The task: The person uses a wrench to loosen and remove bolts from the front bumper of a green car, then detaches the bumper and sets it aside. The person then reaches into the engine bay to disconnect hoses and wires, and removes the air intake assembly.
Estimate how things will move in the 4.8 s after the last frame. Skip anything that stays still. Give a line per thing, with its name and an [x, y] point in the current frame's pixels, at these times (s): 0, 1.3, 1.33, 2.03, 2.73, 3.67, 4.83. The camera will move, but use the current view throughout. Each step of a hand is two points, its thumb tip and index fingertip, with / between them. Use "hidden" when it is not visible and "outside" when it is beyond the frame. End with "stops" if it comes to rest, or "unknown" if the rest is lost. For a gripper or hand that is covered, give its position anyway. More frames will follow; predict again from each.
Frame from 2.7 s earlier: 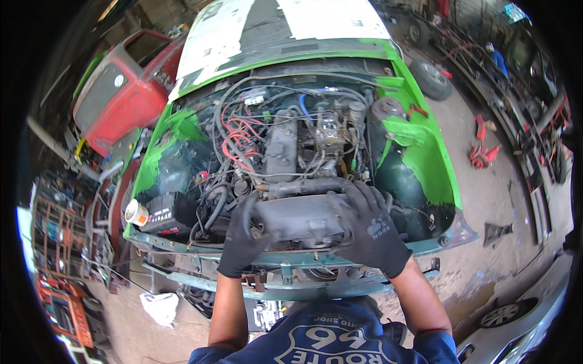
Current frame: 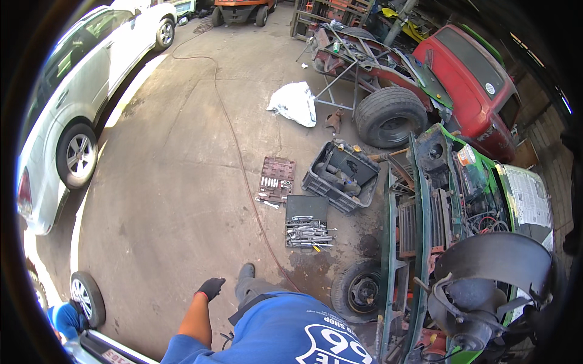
dark gray plastic fan shroud: [492, 278] [348, 108] [348, 107] [353, 108] [348, 157] [360, 162] [360, 176]
left hand: [219, 283]/[221, 283] [189, 172]/[188, 178] [192, 164]/[190, 171] [266, 68]/[265, 73] [302, 63]/[301, 66] [259, 75]/[254, 79] [338, 106]/[337, 108]
right hand: [527, 302]/[551, 246] [374, 147]/[377, 131] [373, 145]/[375, 130] [357, 142]/[363, 133] [350, 177]/[347, 195] [364, 182]/[361, 196] [217, 199]/[213, 199]

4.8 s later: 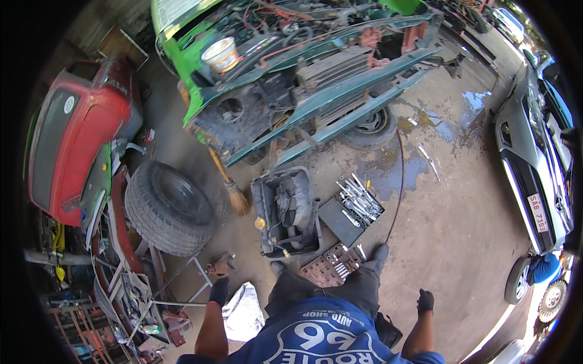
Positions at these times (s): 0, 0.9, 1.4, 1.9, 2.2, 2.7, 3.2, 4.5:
left hand: [227, 283]/[228, 281] [363, 119]/[346, 111] [360, 98]/[342, 89] [356, 108]/[338, 115] [353, 90]/[335, 99] [311, 39]/[297, 38] [319, 36]/[307, 40] [315, 43]/[302, 48]
right hand: [420, 290]/[420, 292] [469, 273]/[464, 275] [485, 220]/[482, 224] [448, 58]/[445, 51] [405, 14]/[400, 5] [403, 19]/[398, 14] [412, 18]/[410, 18] [414, 17]/[411, 18]

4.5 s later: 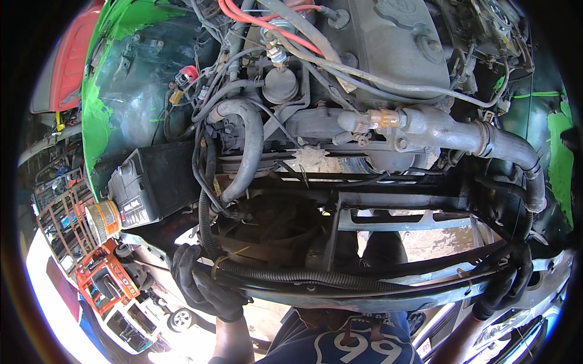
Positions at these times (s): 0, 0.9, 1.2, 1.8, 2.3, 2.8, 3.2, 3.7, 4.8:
thin gray hose pair with yellow stripe: [198, 162] [198, 162] [198, 162] [198, 162] [200, 162] [202, 150] [169, 121] [240, 92] [213, 106]
left hand: [201, 278]/[190, 253] [214, 282]/[201, 265] [217, 283]/[203, 266] [217, 276]/[202, 260] [233, 225]/[239, 214] [237, 211]/[238, 207] [122, 83]/[136, 76] [268, 105]/[279, 95] [266, 273]/[246, 262]
right hand: [515, 276]/[525, 250] [520, 270]/[526, 247] [522, 269]/[526, 248] [521, 265]/[525, 246] [515, 259]/[525, 236] [511, 255]/[520, 238] [513, 255]/[522, 234] [515, 244]/[523, 226] [525, 206]/[525, 192]

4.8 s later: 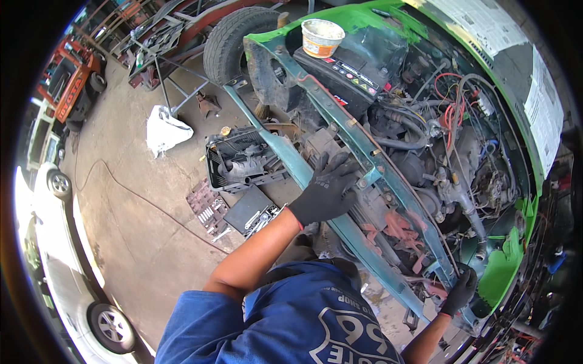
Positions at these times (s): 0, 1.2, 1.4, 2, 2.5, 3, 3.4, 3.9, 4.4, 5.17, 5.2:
left hand: [354, 192]/[359, 172] [218, 312]/[221, 313] [199, 304]/[203, 305] [177, 275]/[183, 275] [193, 321]/[197, 323] [176, 292]/[181, 295] [165, 220]/[168, 222] [178, 242]/[180, 240] [202, 189]/[204, 188] [332, 109]/[344, 98] [331, 111]/[343, 100]
right hand: [468, 272]/[468, 269] [432, 300]/[445, 296] [358, 325]/[362, 322] [331, 355]/[333, 354] [322, 301]/[320, 298] [327, 318]/[326, 318] [280, 343]/[280, 341] [278, 338]/[277, 335] [264, 334]/[261, 331] [421, 270]/[432, 270] [434, 255]/[446, 255]

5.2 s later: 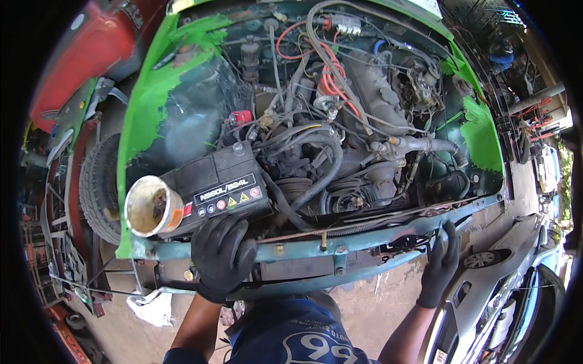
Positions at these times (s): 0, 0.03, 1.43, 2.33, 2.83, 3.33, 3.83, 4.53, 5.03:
left hand: [246, 245]/[242, 227] [248, 245]/[243, 226] [246, 260]/[233, 244] [249, 263]/[240, 245] [250, 254]/[245, 233] [249, 256]/[242, 234] [251, 259]/[242, 239] [265, 272]/[252, 254] [258, 267]/[246, 251]
right hand: [434, 246]/[441, 233] [435, 233]/[442, 218] [409, 252]/[423, 251] [417, 237]/[429, 221] [365, 173]/[365, 156] [333, 152]/[343, 150] [308, 138]/[305, 131] [387, 201]/[396, 179] [423, 216]/[423, 206]

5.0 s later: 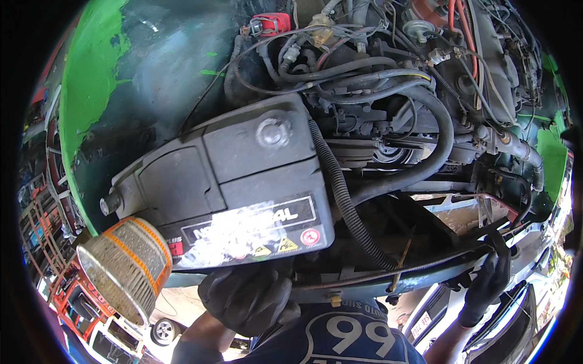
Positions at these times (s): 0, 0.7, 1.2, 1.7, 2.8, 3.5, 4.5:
left hand: [298, 306]/[280, 283] [287, 299]/[273, 267] [274, 297]/[249, 263] [306, 298]/[287, 269] [243, 282]/[232, 272] [298, 242]/[302, 220] [285, 227]/[296, 211]
right hand: [495, 255]/[497, 233] [496, 265]/[498, 240] [492, 276]/[493, 246] [496, 268]/[497, 243] [510, 219]/[517, 200] [499, 254]/[501, 231] [514, 218]/[516, 199]

